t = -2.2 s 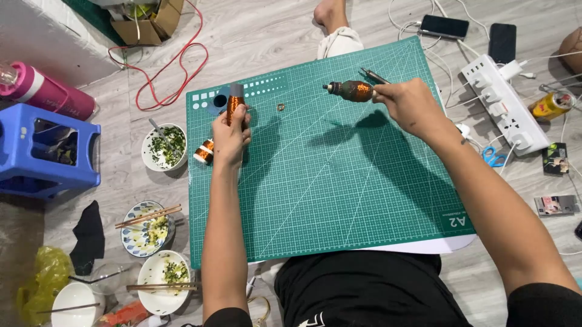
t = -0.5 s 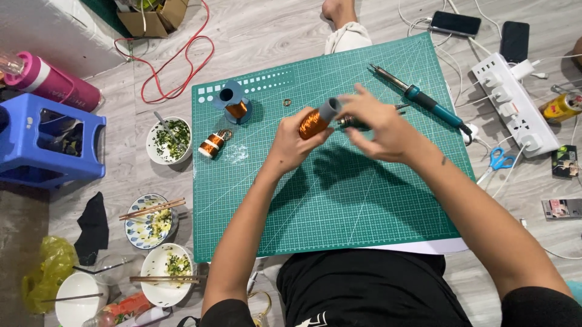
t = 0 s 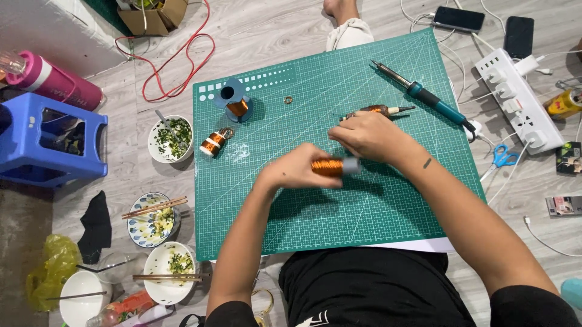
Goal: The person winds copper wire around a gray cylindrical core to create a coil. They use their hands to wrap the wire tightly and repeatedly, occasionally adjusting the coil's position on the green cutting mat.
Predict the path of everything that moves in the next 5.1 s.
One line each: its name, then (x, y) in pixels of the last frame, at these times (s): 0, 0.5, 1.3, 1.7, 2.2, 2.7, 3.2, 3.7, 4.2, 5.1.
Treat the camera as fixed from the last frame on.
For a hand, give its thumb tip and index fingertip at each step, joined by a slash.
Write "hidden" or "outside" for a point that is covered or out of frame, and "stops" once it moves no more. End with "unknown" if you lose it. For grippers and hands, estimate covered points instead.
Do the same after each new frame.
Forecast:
gray tube wound with copper wire: (330, 167) (322, 151) (331, 172) (324, 142) (309, 127) (296, 120) (277, 111) (104, 124) (265, 142) (320, 160)
dark copper-wound rotor with shaft: (375, 112) (375, 112) (375, 112) (375, 112) (375, 112) (366, 124) (364, 114) (386, 99) (370, 110) (372, 110)
left hand: (339, 180)/(330, 174) (340, 167)/(329, 161) (337, 190)/(326, 186) (334, 154)/(324, 155) (326, 133)/(316, 135) (311, 125)/(305, 129) (290, 112)/(285, 118) (120, 119)/(123, 115) (296, 156)/(289, 137) (328, 175)/(315, 167)
right hand: (330, 133)/(336, 135) (330, 142)/(328, 138) (331, 148)/(332, 144) (331, 147)/(338, 148) (331, 145)/(336, 142) (387, 120)/(375, 108) (390, 105)/(372, 100) (409, 90)/(401, 81) (397, 106)/(385, 97) (330, 156)/(329, 153)

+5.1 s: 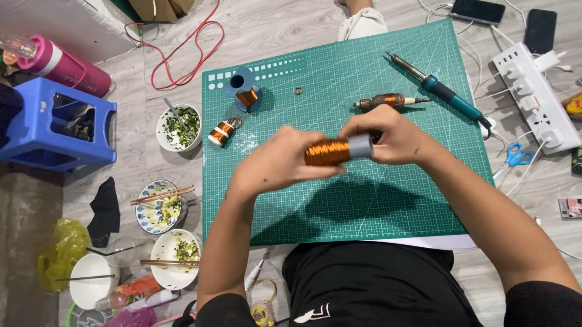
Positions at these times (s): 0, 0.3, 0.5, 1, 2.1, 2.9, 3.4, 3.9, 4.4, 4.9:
gray tube wound with copper wire: (329, 152) (334, 174) (320, 136) (333, 167) (330, 97) (336, 145) (341, 118) (337, 166) (318, 124) (329, 143)
left hand: (338, 168)/(324, 159) (337, 190)/(319, 180) (326, 149)/(310, 143) (340, 180)/(328, 177) (333, 102)/(340, 94) (335, 157)/(336, 130) (338, 135)/(326, 108) (328, 177)/(328, 153) (319, 137)/(309, 114) (325, 157)/(319, 127)
right hand: (340, 148)/(339, 145) (337, 135)/(337, 134) (338, 149)/(331, 145) (341, 135)/(337, 134) (354, 118)/(348, 114) (355, 119)/(346, 118) (334, 144)/(330, 145) (344, 130)/(336, 138) (340, 155)/(334, 163) (337, 151)/(337, 158)

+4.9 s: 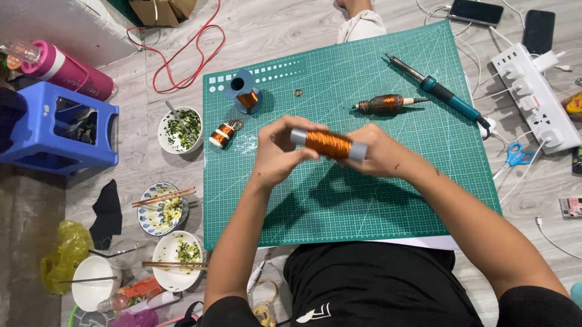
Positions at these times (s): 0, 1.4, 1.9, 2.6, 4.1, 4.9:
gray tube wound with copper wire: (328, 144) (316, 128) (299, 114) (276, 109) (330, 136) (322, 132)
left hand: (325, 158)/(319, 128) (336, 139)/(334, 124) (317, 110)/(308, 105) (281, 96)/(274, 94) (357, 149)/(347, 125) (333, 132)/(336, 121)
right hand: (337, 152)/(337, 159) (352, 113)/(341, 119) (354, 125)/(342, 98) (349, 127)/(341, 95) (346, 157)/(339, 113) (347, 127)/(343, 125)

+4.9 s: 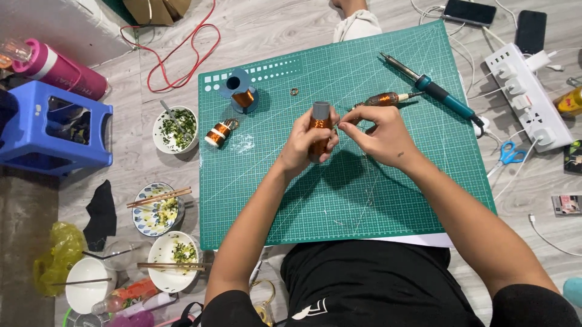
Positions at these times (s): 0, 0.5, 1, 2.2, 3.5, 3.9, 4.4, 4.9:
gray tube wound with copper wire: (319, 130) (322, 123) (316, 122) (301, 119) (169, 103) (25, 162) (34, 184) (243, 127)
left hand: (330, 129)/(333, 119) (325, 116)/(331, 101) (335, 122)/(333, 123) (304, 104)/(305, 107) (144, 86)/(150, 85) (18, 138)/(5, 145) (74, 174)/(54, 163) (280, 129)/(266, 120)
right hand: (344, 124)/(340, 122) (347, 119)/(344, 119) (355, 108)/(345, 116) (348, 120)/(344, 121) (337, 206)/(338, 206) (555, 113)/(549, 105) (455, 153)/(446, 158) (345, 165)/(333, 138)

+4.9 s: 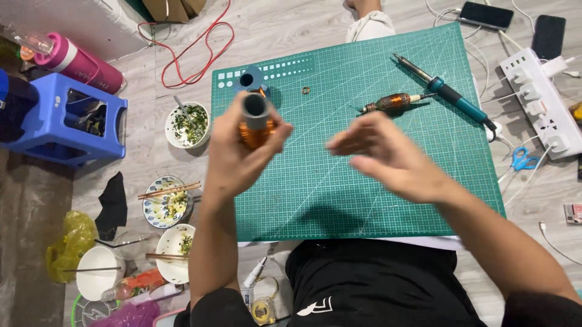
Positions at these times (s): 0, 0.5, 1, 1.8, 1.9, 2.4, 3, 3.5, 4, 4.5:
gray tube wound with copper wire: (256, 125) (311, 134) (325, 157) (323, 120) (322, 128) (326, 162) (332, 130) (334, 126) (318, 118) (320, 118)
left hand: (293, 129)/(279, 119) (336, 148)/(333, 129) (326, 161)/(325, 140) (339, 128)/(332, 112) (336, 140)/(336, 118) (332, 180)/(329, 156) (338, 142)/(335, 125) (333, 119)/(344, 122) (326, 112)/(335, 109) (324, 109)/(333, 109)
right hand: (355, 165)/(344, 139) (350, 129)/(347, 124) (343, 141)/(334, 136) (345, 128)/(345, 128) (343, 135)/(343, 133) (339, 151)/(341, 145) (339, 133)/(340, 131) (342, 127)/(341, 123) (352, 112)/(346, 106) (367, 97)/(363, 90)

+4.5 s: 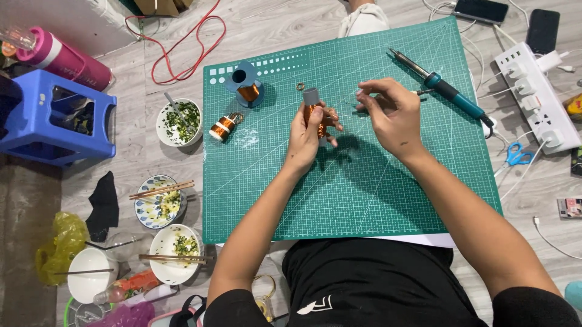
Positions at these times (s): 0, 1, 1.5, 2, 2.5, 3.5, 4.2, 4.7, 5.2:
gray tube wound with copper wire: (314, 114) (318, 117) (332, 130) (328, 128) (331, 129) (318, 121) (307, 117) stops
left hand: (318, 105)/(327, 105) (330, 114)/(331, 109) (352, 141)/(349, 122) (350, 139)/(346, 124) (349, 144)/(347, 129) (336, 122)/(334, 122) (323, 111)/(324, 115) stops
right hand: (362, 92)/(358, 85) (353, 111)/(348, 114) (374, 99)/(360, 110) (364, 115)/(359, 103) (363, 117)/(359, 121) (356, 126)/(345, 103) (349, 118)/(336, 115) (344, 127)/(330, 124) (341, 126)/(334, 121)

